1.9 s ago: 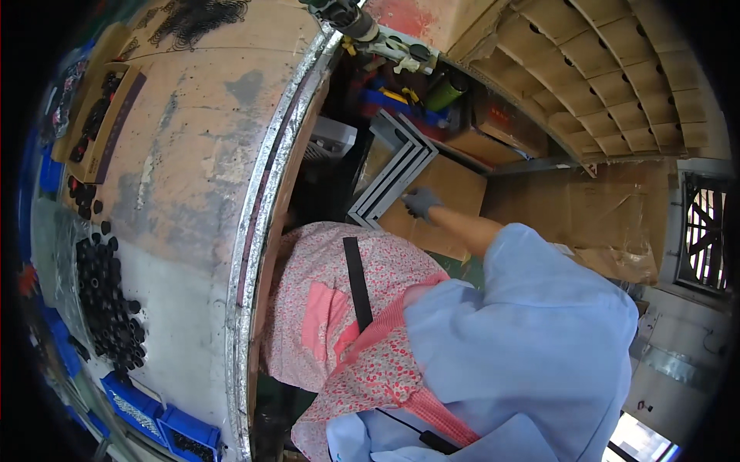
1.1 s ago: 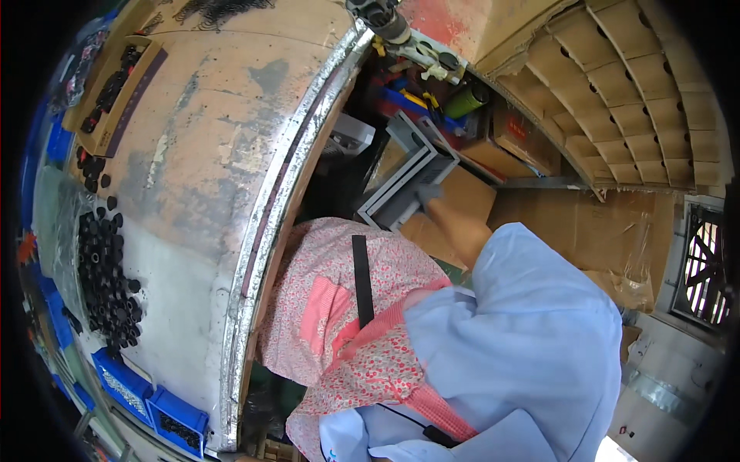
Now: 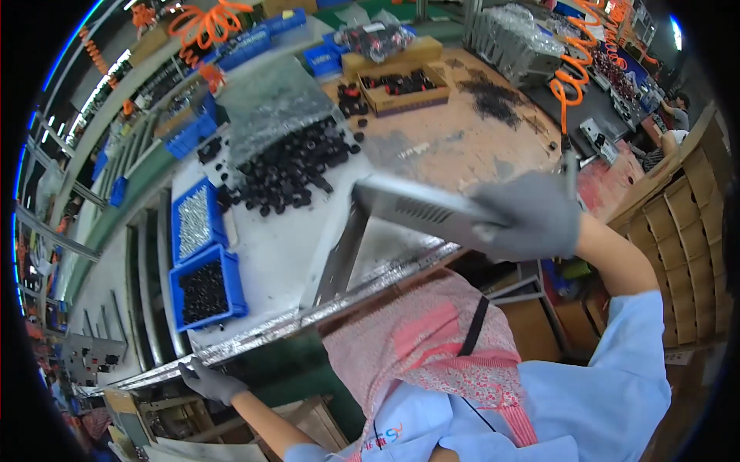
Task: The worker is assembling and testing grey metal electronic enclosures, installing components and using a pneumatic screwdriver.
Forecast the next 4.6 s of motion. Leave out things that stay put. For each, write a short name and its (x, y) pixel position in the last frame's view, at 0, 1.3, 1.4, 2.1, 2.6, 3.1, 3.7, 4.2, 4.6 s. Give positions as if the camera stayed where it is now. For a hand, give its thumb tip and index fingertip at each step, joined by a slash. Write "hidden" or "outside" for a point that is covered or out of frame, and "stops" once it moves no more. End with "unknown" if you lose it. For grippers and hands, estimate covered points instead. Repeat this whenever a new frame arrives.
grey vented metal panel: (416, 217) (514, 186) (513, 178) (517, 158) stops
grey vented metal panel: (405, 203) (429, 205) (438, 200) (473, 182) stops
grey vented metal panel: hidden hidden hidden (507, 309) (512, 307) (565, 328) (380, 224) (352, 233) (341, 293)
grey vented metal panel: hidden hidden hidden (510, 291) (512, 297) (558, 314) (346, 213) (314, 213) (292, 217)
left hand: (192, 355)/(182, 355) (512, 264)/(509, 251) (521, 263)/(518, 249) (503, 238)/(504, 206) (486, 234)/(487, 211) (360, 223)/(360, 212) (247, 251)/(273, 216) (239, 274)/(233, 241) (234, 267)/(223, 240)
right hand: (486, 233)/(490, 212) (534, 232)/(519, 227) (537, 224)/(520, 218) (506, 297)/(506, 309) (509, 304)/(511, 307) (579, 341)/(581, 327) (438, 231)/(423, 198) (407, 130)/(400, 133) (397, 267)/(408, 250)

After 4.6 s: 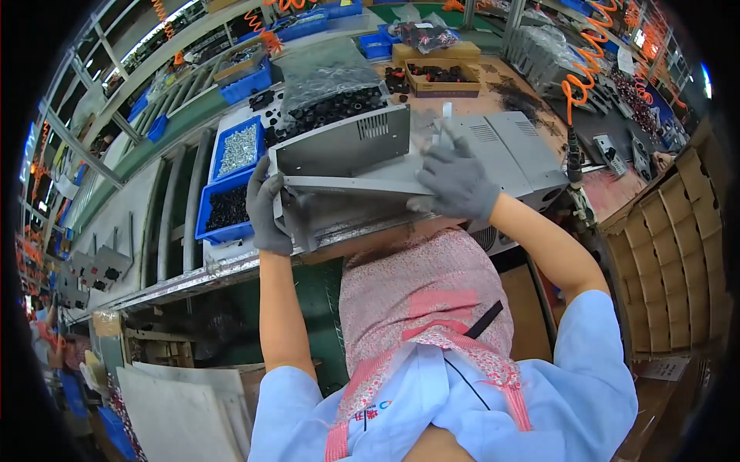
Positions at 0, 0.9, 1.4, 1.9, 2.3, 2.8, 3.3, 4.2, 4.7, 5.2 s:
grey vented metal panel: (368, 202) (431, 196) (424, 183) (419, 184) (427, 178) stops
grey vented metal panel: (335, 148) (313, 223) (355, 202) (339, 203) (362, 202) (361, 199) (364, 201) (367, 191) stops
left hand: (275, 177)/(269, 158) (375, 266)/(376, 248) (408, 269)/(414, 258) (388, 271)/(393, 262) (418, 263)/(419, 250) (348, 181)/(329, 161) (357, 204)/(334, 184) (344, 143)/(323, 135) (364, 122)/(345, 114) (363, 103)/(358, 103)
right hand: (417, 193)/(428, 181) (481, 204)/(473, 208) (463, 225)/(471, 200) (467, 222)/(458, 203) (462, 200)/(450, 183) (379, 159)/(382, 139) (367, 147)/(371, 139) (372, 138)/(389, 108) (373, 125)/(385, 105) (382, 101)/(383, 102)

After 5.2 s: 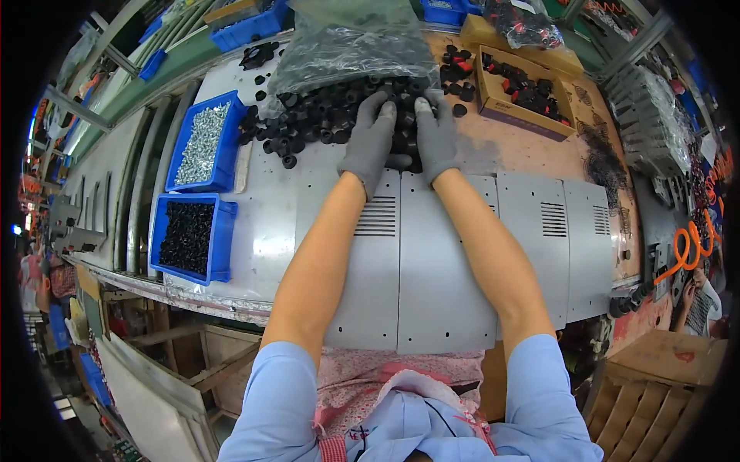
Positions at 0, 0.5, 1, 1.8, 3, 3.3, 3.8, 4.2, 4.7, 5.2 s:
handful of black rubber feet: (394, 125) (393, 123) (402, 130) (474, 206) (404, 191) (365, 222) (380, 194) (320, 198) (323, 191) (329, 227)
handful of black rubber feet: (413, 127) (416, 123) (463, 140) (508, 190) (576, 198) (574, 191) (577, 189) hidden hidden hidden
black rubber foot: hidden hidden hidden hidden hidden (385, 224) (391, 194) stops
left hand: (388, 104)/(383, 96) (381, 96)/(395, 94) (400, 112)/(402, 100) (487, 208)/(481, 193) (419, 199)/(418, 178) (381, 229)/(378, 204) (390, 200)/(385, 182) (342, 197)/(329, 185) (345, 184)/(333, 173) (337, 206)/(351, 188)
right hand: (421, 102)/(424, 98) (420, 106)/(423, 99) (470, 124)/(460, 111) (516, 201)/(507, 177) (571, 190)/(575, 182) (566, 185)/(565, 183) (572, 181)/(578, 175) (588, 191)/(596, 191) (599, 183)/(598, 181) (522, 261)/(521, 240)

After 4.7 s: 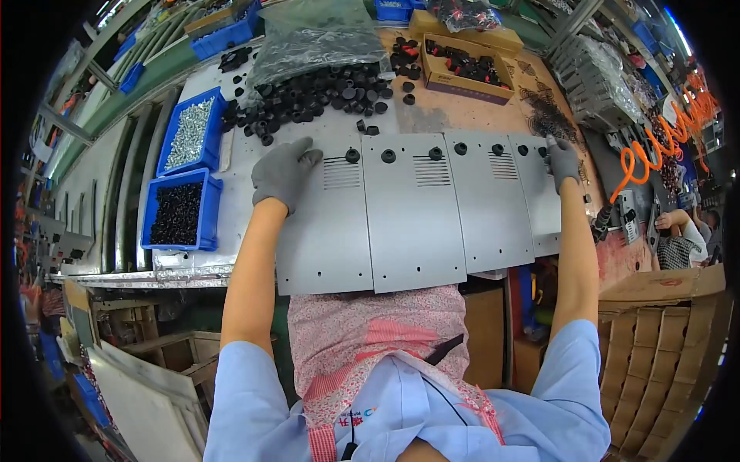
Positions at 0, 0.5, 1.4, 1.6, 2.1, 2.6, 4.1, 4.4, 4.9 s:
handful of black rubber feet: (298, 162) (306, 186) hidden hidden hidden hidden hidden hidden hidden
handful of black rubber feet: hidden hidden hidden (354, 97) (370, 93) (489, 171) (498, 222) (541, 215) (561, 223)
left hand: (318, 153)/(306, 147) (311, 164)/(323, 154) (394, 237)/(423, 208) (392, 242)/(401, 205) (356, 227)/(352, 210) (328, 250)/(326, 232) (453, 214)/(458, 188) (463, 224)/(480, 209) (479, 251)/(490, 235)
right hand: (549, 139)/(550, 139) (479, 201)/(477, 188) (370, 125)/(374, 97) (348, 114)/(354, 86) (362, 100)/(366, 84) (501, 157)/(486, 147) (489, 226)/(502, 206) (523, 217)/(539, 208) (553, 218)/(555, 203)

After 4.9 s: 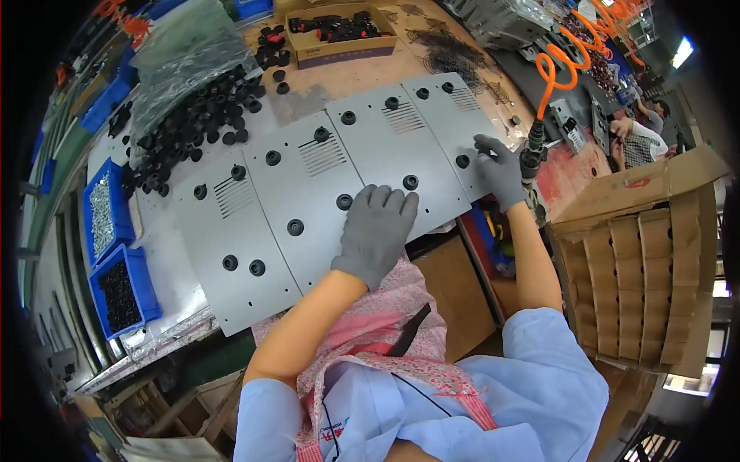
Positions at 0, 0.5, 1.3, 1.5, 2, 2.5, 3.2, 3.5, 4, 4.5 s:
pneumatic screwdriver: (531, 159) (531, 159) (531, 159) (531, 159) (538, 153) (541, 154) (545, 145) (630, 138) (512, 272) (348, 400)
handful of silver screws: hidden hidden hidden hidden hidden (107, 205) (99, 217) (100, 221) (93, 239) (261, 258)
left hand: (402, 219)/(408, 199) (319, 302)/(300, 272) (292, 297)/(266, 264) (164, 256)/(155, 239) (114, 187)/(108, 181) (114, 198)/(113, 205) (85, 211)/(94, 204) (86, 215)/(92, 207) (73, 233)/(78, 223) (244, 228)/(268, 216)
right hand: (479, 153)/(477, 137) (492, 144)/(490, 136) (259, 60)/(247, 79) (250, 81)/(246, 89) (543, 156)/(538, 153) (553, 145)/(544, 141) (537, 151)/(541, 133) (657, 150)/(644, 113) (536, 270)/(517, 185) (428, 398)/(413, 309)

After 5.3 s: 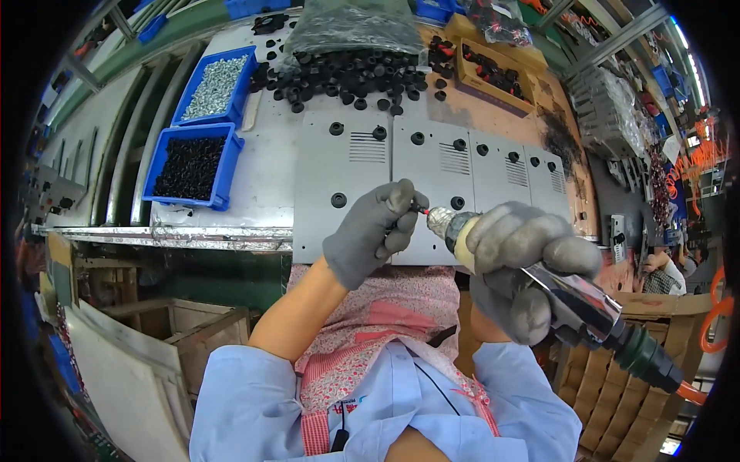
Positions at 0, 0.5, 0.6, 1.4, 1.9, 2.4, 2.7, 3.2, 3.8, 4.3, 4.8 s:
pneumatic screwdriver: (543, 277) (522, 281) (527, 276) (538, 241) (454, 136) (203, 28) (230, 35) (207, 15) (551, 243) (564, 270) (554, 259)
handful of silver screws: hidden hidden hidden hidden hidden hidden hidden hidden (351, 171) (386, 222) (390, 229)
black rubber foot: (336, 128) (336, 128) (336, 128) (336, 128) (327, 127) (319, 126) (312, 132) (317, 126) stops
left hand: (410, 184)/(413, 207) (375, 170)/(396, 194) (375, 172)/(399, 195) (349, 150)/(361, 146) (313, 114)/(306, 113) (324, 130)/(315, 121) (323, 132)/(316, 122) (328, 127)/(320, 119) (339, 144)/(365, 142) (397, 188)/(407, 192) (405, 197)/(421, 196)
right hand: (532, 334)/(573, 247) (511, 342)/(559, 257) (512, 341)/(560, 252) (535, 294)/(579, 203) (455, 142)/(464, 86) (312, 64)/(312, 55) (300, 70)/(299, 57) (324, 67)/(325, 46) (544, 296)/(559, 200) (550, 295)/(589, 230) (543, 293)/(575, 223)

